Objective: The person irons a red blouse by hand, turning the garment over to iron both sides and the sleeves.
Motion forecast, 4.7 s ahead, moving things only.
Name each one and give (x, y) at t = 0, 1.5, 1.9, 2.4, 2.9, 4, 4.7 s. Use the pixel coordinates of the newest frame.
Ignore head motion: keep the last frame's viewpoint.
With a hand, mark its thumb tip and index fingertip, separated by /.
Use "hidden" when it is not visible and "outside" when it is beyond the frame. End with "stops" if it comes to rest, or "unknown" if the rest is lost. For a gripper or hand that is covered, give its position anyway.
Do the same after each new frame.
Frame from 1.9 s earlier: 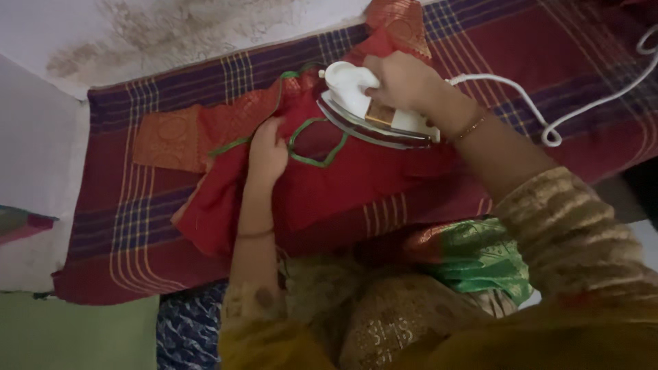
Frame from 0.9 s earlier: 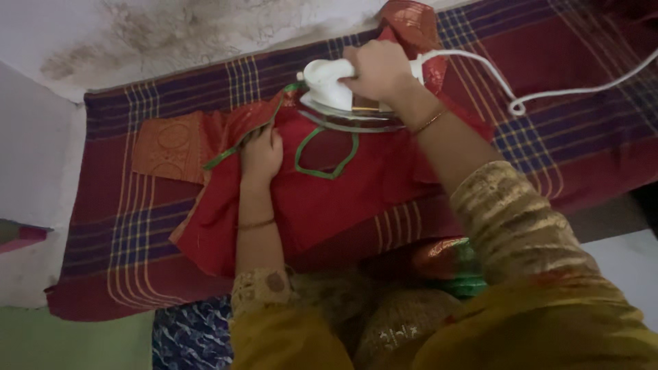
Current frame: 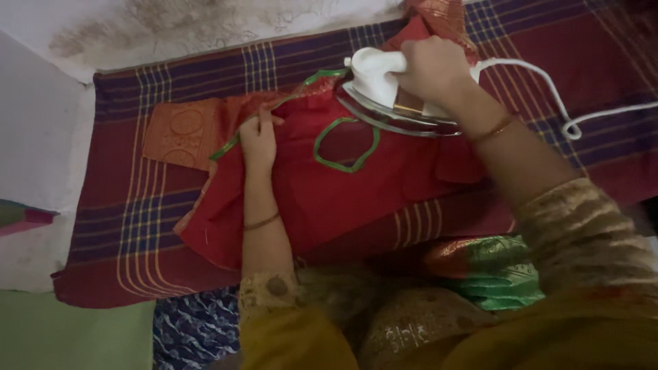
white electric iron: (406, 98) (410, 108) (426, 134) (408, 159) (417, 167) (490, 155) (457, 127)
red blouse with green trim: (324, 164) (322, 163) (324, 157) (320, 158) (313, 164) (356, 166) (353, 167)
left hand: (266, 107)/(279, 121) (272, 115)/(278, 110) (264, 105)/(271, 103) (284, 111)/(284, 101) (268, 160)/(255, 143) (370, 114)/(358, 76) (354, 167)/(345, 142)
right hand: (392, 77)/(408, 64) (398, 81)/(418, 70) (421, 122)/(432, 107) (398, 154)/(403, 134) (400, 155)/(402, 139) (458, 130)/(485, 125) (434, 100)/(449, 92)

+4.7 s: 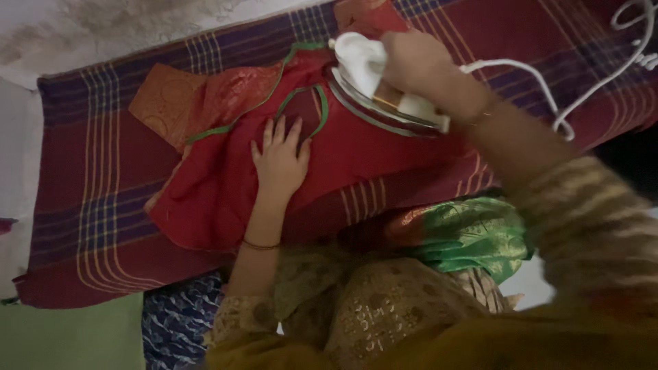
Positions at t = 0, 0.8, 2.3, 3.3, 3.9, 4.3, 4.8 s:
white electric iron: (391, 89) (388, 69) (552, 145) outside stops
red blouse with green trim: (308, 144) (309, 137) (313, 145) (315, 140) (304, 166) (313, 127) (305, 168)
left hand: (308, 143)/(298, 120) (304, 140)/(294, 117) (299, 140)/(290, 118) (307, 147)/(289, 121) (209, 171)/(178, 154) (266, 56)/(246, 5) (217, 184)/(213, 176)
right hand: (379, 69)/(394, 59) (385, 55)/(396, 39) (546, 120)/(564, 104) (355, 100)/(347, 67) (370, 202)/(355, 190) (335, 106)/(333, 95) (323, 76)/(313, 61)

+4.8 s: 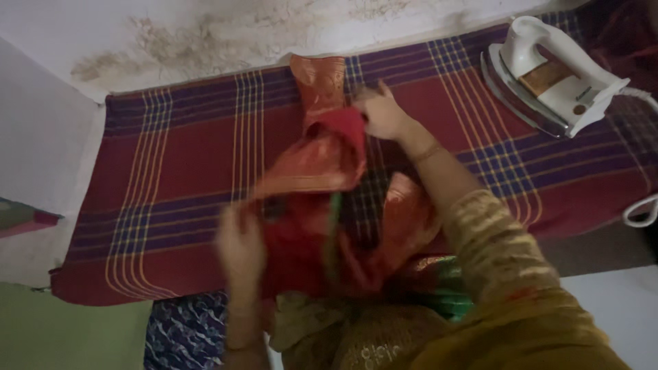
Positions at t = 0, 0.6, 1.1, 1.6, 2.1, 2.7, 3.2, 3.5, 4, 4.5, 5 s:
red blouse with green trim: (329, 206) (355, 105) (343, 170) (346, 184) (339, 180) (348, 175) (357, 177) (356, 186) (349, 189) (336, 183) (344, 177)
left hand: (246, 213)/(243, 205) (231, 70)/(230, 47) (357, 168)/(360, 150) (358, 218)/(368, 212) (374, 169)/(367, 149) (347, 191)/(337, 155) (383, 209)/(380, 188) (423, 236)/(415, 201) (413, 231)/(412, 223) (367, 175)/(368, 167) (340, 154)/(323, 132)
right hand: (357, 123)/(350, 108) (484, 27)/(479, 34) (431, 152)/(458, 121) (494, 233)/(504, 214) (387, 161)/(391, 129) (385, 180)/(385, 145) (454, 201)/(450, 161) (484, 188)/(464, 163) (488, 189)/(469, 158) (387, 170)/(391, 142) (408, 154)/(427, 117)

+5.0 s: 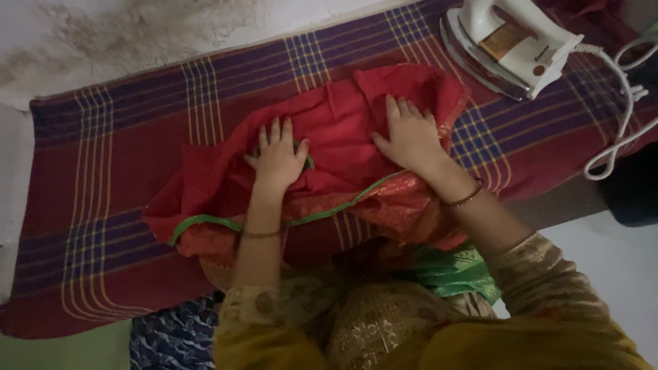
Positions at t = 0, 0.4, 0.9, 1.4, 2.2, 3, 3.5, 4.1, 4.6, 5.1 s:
white electric iron: (507, 45) (507, 45) (507, 45) (507, 45) (507, 45) (507, 45) (507, 45) (520, 52) (502, 47) (356, 126)
red blouse with green trim: (314, 164) (316, 166) (324, 167) (313, 180) (309, 158) (313, 150) (324, 158) (318, 161) (314, 166) (302, 177)
left hand: (307, 141)/(286, 119) (347, 209)/(343, 194) (337, 233)/(343, 216) (364, 245)/(360, 233) (340, 198)/(347, 184) (347, 191)/(337, 161) (320, 133)/(313, 120) (387, 176)/(373, 154) (360, 204)/(347, 177) (332, 214)/(338, 200)
right hand: (377, 134)/(391, 93) (434, 133)/(450, 100) (434, 139)/(438, 133) (371, 100)/(427, 49) (349, 105)/(351, 78) (385, 144)/(384, 123) (427, 202)/(431, 144) (500, 31)/outside (520, 30)/(539, 13) (350, 104)/(350, 87)

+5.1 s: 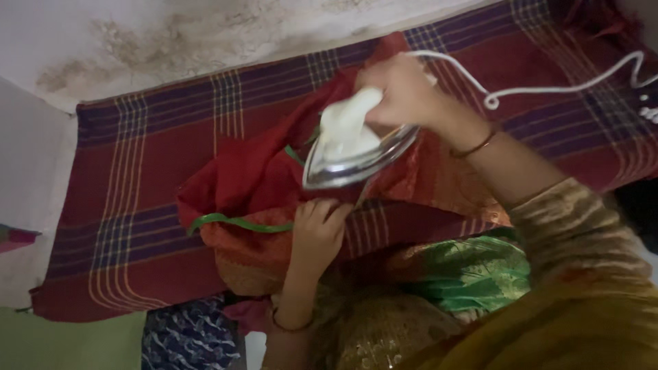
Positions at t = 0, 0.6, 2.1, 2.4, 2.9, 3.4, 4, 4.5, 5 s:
white electric iron: (365, 132) (370, 117) (361, 127) (368, 138) (363, 142) (365, 147) (388, 75) (487, 25) (487, 39)
red blouse with green trim: (314, 180) (318, 178) (311, 187) (310, 188) (314, 186) (314, 184) (323, 176) (327, 164) (328, 170)
left hand: (340, 218)/(346, 204) (339, 222)/(339, 213) (323, 233)/(318, 215) (323, 238)/(325, 221) (328, 236)/(331, 225) (330, 236)/(330, 226) (330, 233)/(326, 219) (330, 236)/(326, 222) (249, 245)/(240, 233)
right hand: (362, 113)/(364, 97) (361, 107)/(364, 95) (353, 110)/(360, 102) (363, 118)/(361, 108) (358, 126)/(356, 116) (353, 128)/(356, 122) (379, 59)/(388, 48) (484, 17)/outside (382, 162)/(371, 131)

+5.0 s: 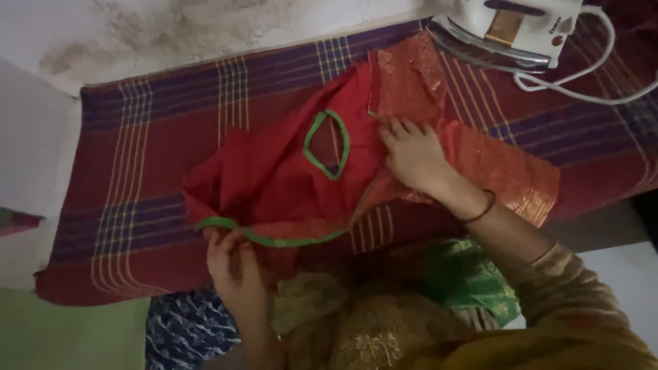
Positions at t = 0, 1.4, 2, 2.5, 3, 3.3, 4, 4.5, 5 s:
red blouse with green trim: (334, 170) (363, 186) (370, 187) (356, 174) (364, 181) (367, 172) (364, 173) stops
left hand: (253, 245)/(244, 233) (373, 257)/(361, 213) (297, 147)/(294, 130) (278, 123)/(264, 108) (303, 176)/(294, 169) (348, 168)/(345, 160) (354, 172)/(352, 166) (355, 177)/(357, 172) (327, 127)/(331, 119)
right hand: (389, 161)/(379, 128) (420, 157)/(410, 123) (405, 137)/(386, 113) (369, 128)/(370, 94) (397, 173)/(391, 158) (369, 178)/(368, 167) (372, 175)/(375, 170) (379, 168)/(382, 166) (370, 135)/(360, 123)

